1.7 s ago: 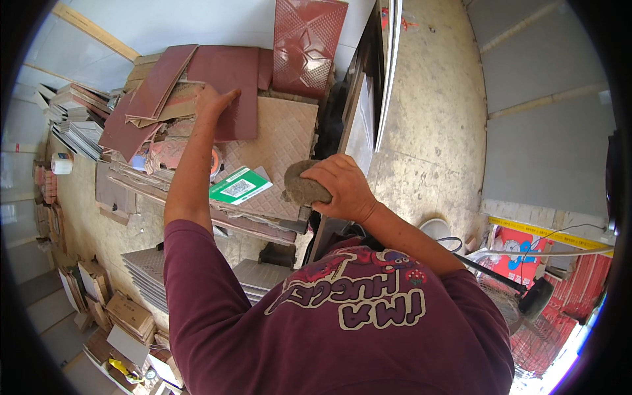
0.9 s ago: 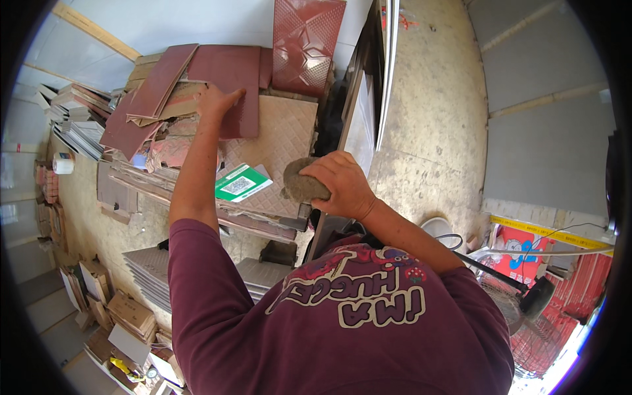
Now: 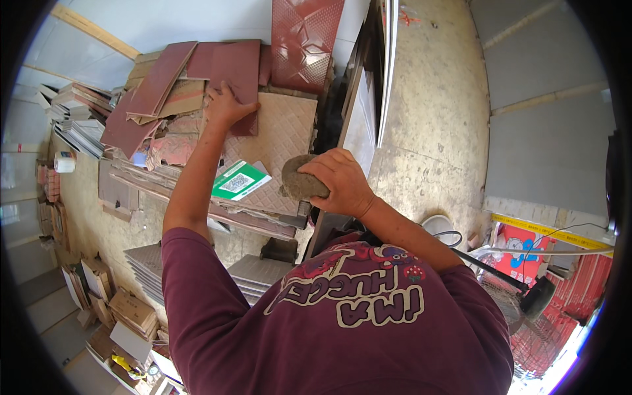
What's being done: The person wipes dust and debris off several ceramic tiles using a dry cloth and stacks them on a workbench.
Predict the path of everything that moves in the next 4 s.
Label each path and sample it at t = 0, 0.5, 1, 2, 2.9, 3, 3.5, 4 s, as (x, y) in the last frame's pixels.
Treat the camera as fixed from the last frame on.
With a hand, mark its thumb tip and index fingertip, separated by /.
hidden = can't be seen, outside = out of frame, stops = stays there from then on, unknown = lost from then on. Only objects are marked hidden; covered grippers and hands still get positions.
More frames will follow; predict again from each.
left hand: (256, 107)/(222, 80) (255, 109)/(224, 80) (252, 112)/(225, 81) (247, 106)/(214, 83) (238, 102)/(214, 86) stops

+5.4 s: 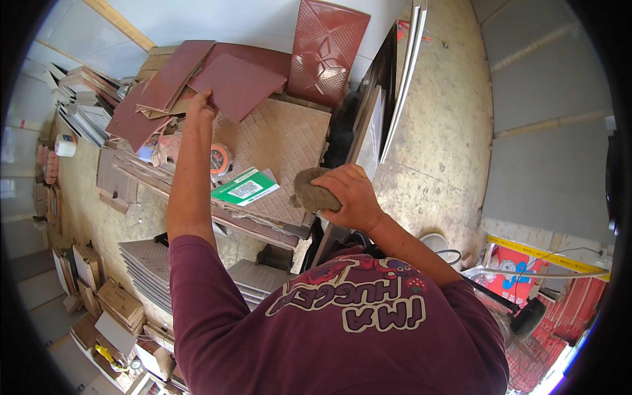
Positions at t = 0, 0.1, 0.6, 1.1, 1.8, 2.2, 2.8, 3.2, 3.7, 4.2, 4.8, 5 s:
reddish-brown ceramic tile: (236, 86) (238, 83) (235, 76) (237, 80) (239, 78) (243, 75) (245, 73) (250, 72) (251, 70) (254, 67) (255, 64) (259, 62)
left hand: (209, 86)/(208, 85) (210, 85)/(210, 84) (210, 85)/(211, 83) (214, 88)/(215, 85) (221, 86)/(223, 84) (227, 80)/(227, 81) (231, 70)/(229, 76) (232, 66)/(230, 72) (233, 67)/(232, 68) (237, 61)/(237, 64) (245, 72)/(237, 57) (216, 66)/(213, 65)

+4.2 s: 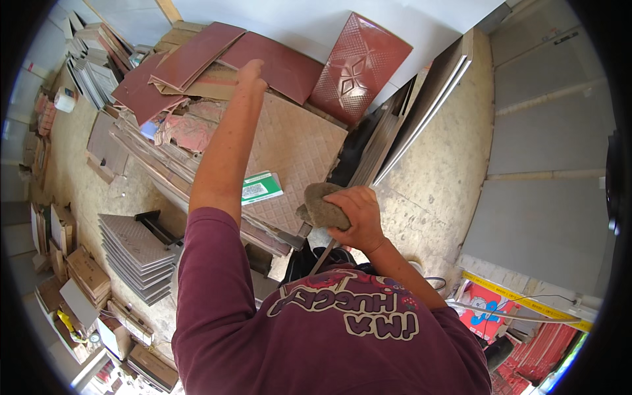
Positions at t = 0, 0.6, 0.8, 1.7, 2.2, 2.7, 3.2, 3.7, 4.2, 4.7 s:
grey-brown cloth: (324, 205) (325, 206) (326, 206) (324, 206) (325, 206) (324, 203) (327, 197) (433, 203) (474, 225) (477, 238)
reddish-brown embossed ceramic tile: (197, 56) (197, 56) (197, 56) (196, 55) (195, 48) (171, 67) (237, 141) (395, 182) (451, 214) (444, 230)
left hand: (261, 57)/(259, 59) (267, 70)/(263, 53) (239, 57)/(236, 55) (182, 77)/(181, 84) (179, 57)/(180, 56) (147, 112)/(148, 99) (210, 249)/(197, 205) (360, 271)/(359, 265) (352, 322)/(388, 258) (415, 276)/(418, 247)
right hand: (332, 226)/(330, 198) (333, 224)/(330, 200) (334, 223)/(331, 199) (336, 223)/(332, 199) (335, 223)/(332, 199) (334, 217)/(331, 196) (337, 204)/(339, 182) (449, 198)/(428, 177) (478, 229)/(470, 202) (476, 245)/(479, 222)

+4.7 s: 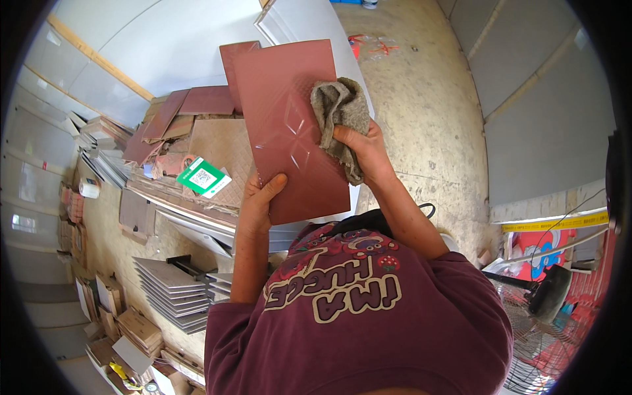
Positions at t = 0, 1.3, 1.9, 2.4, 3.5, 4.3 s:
grey-brown cloth: (341, 123) (342, 94) (303, 148) (306, 103) (290, 107) (289, 116)
reddish-brown embossed ceramic tile: (295, 131) (328, 146) (304, 131) (315, 145) (297, 146) (276, 141)
left hand: (282, 177)/(282, 156) (320, 192)/(317, 171) (305, 190)/(289, 164) (306, 189)/(300, 167) (289, 201)/(286, 173) (270, 197)/(267, 169)
right hand: (335, 128)/(335, 111) (345, 111)/(359, 60) (308, 203)/(285, 150) (306, 140)/(289, 91) (296, 131)/(284, 83) (299, 130)/(299, 84)

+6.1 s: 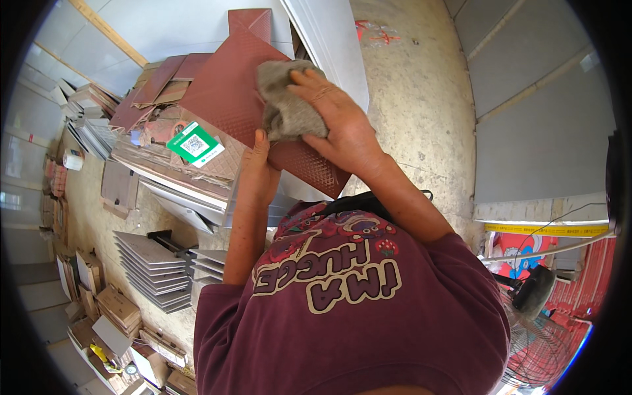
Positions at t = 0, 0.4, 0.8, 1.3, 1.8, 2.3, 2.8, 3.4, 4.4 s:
grey-brown cloth: (291, 101) (299, 140) (325, 102) (303, 124) (340, 121) (382, 110) (394, 97) (362, 83) (283, 101)
reddish-brown embossed ceramic tile: (263, 111) (255, 103) (254, 107) (249, 108) (245, 110) (276, 109) (298, 117) (294, 119) (243, 121)
left hand: (255, 130)/(278, 114) (223, 129)/(251, 107) (227, 131)/(249, 105) (222, 135)/(242, 109) (222, 140)/(244, 108) (210, 167)/(229, 127) (235, 159)/(233, 130) (249, 162)/(247, 137) (200, 166)/(212, 146)
right hand: (310, 132)/(297, 86) (310, 180)/(289, 144) (336, 127)/(332, 83) (311, 161)/(295, 119) (335, 121)/(335, 102) (379, 110)/(371, 93) (393, 105)/(388, 85) (373, 103)/(378, 59) (285, 131)/(286, 84)

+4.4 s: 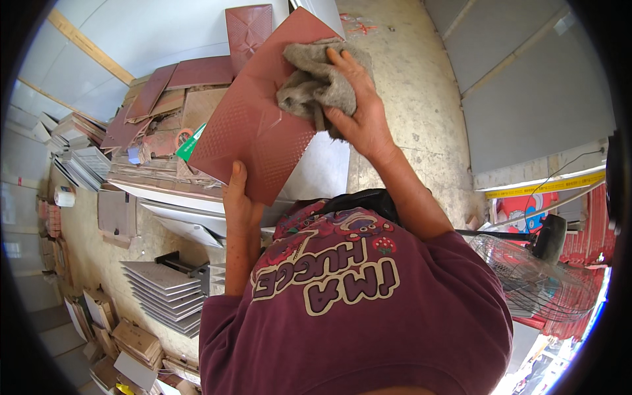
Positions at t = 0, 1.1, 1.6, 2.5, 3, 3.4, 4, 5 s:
grey-brown cloth: (324, 83) (337, 68) (296, 105) (303, 113) (293, 130) (329, 95) (267, 175) (263, 113)
reddish-brown embossed ceramic tile: (273, 111) (268, 88) (260, 82) (264, 115) (230, 110) (222, 107) (207, 112) (144, 130)
left hand: (232, 162)/(238, 142) (235, 149)/(240, 129) (228, 150)/(241, 128) (233, 118)/(247, 113) (203, 117)/(214, 107) (198, 117)/(207, 107) (179, 121)/(191, 110) (118, 145)/(129, 133)
right hand: (326, 113)/(326, 66) (350, 61)/(345, 53) (298, 103)/(295, 88) (305, 117)/(303, 100) (299, 147)/(295, 124) (332, 117)/(334, 86) (284, 188)/(261, 174) (278, 124)/(265, 103)

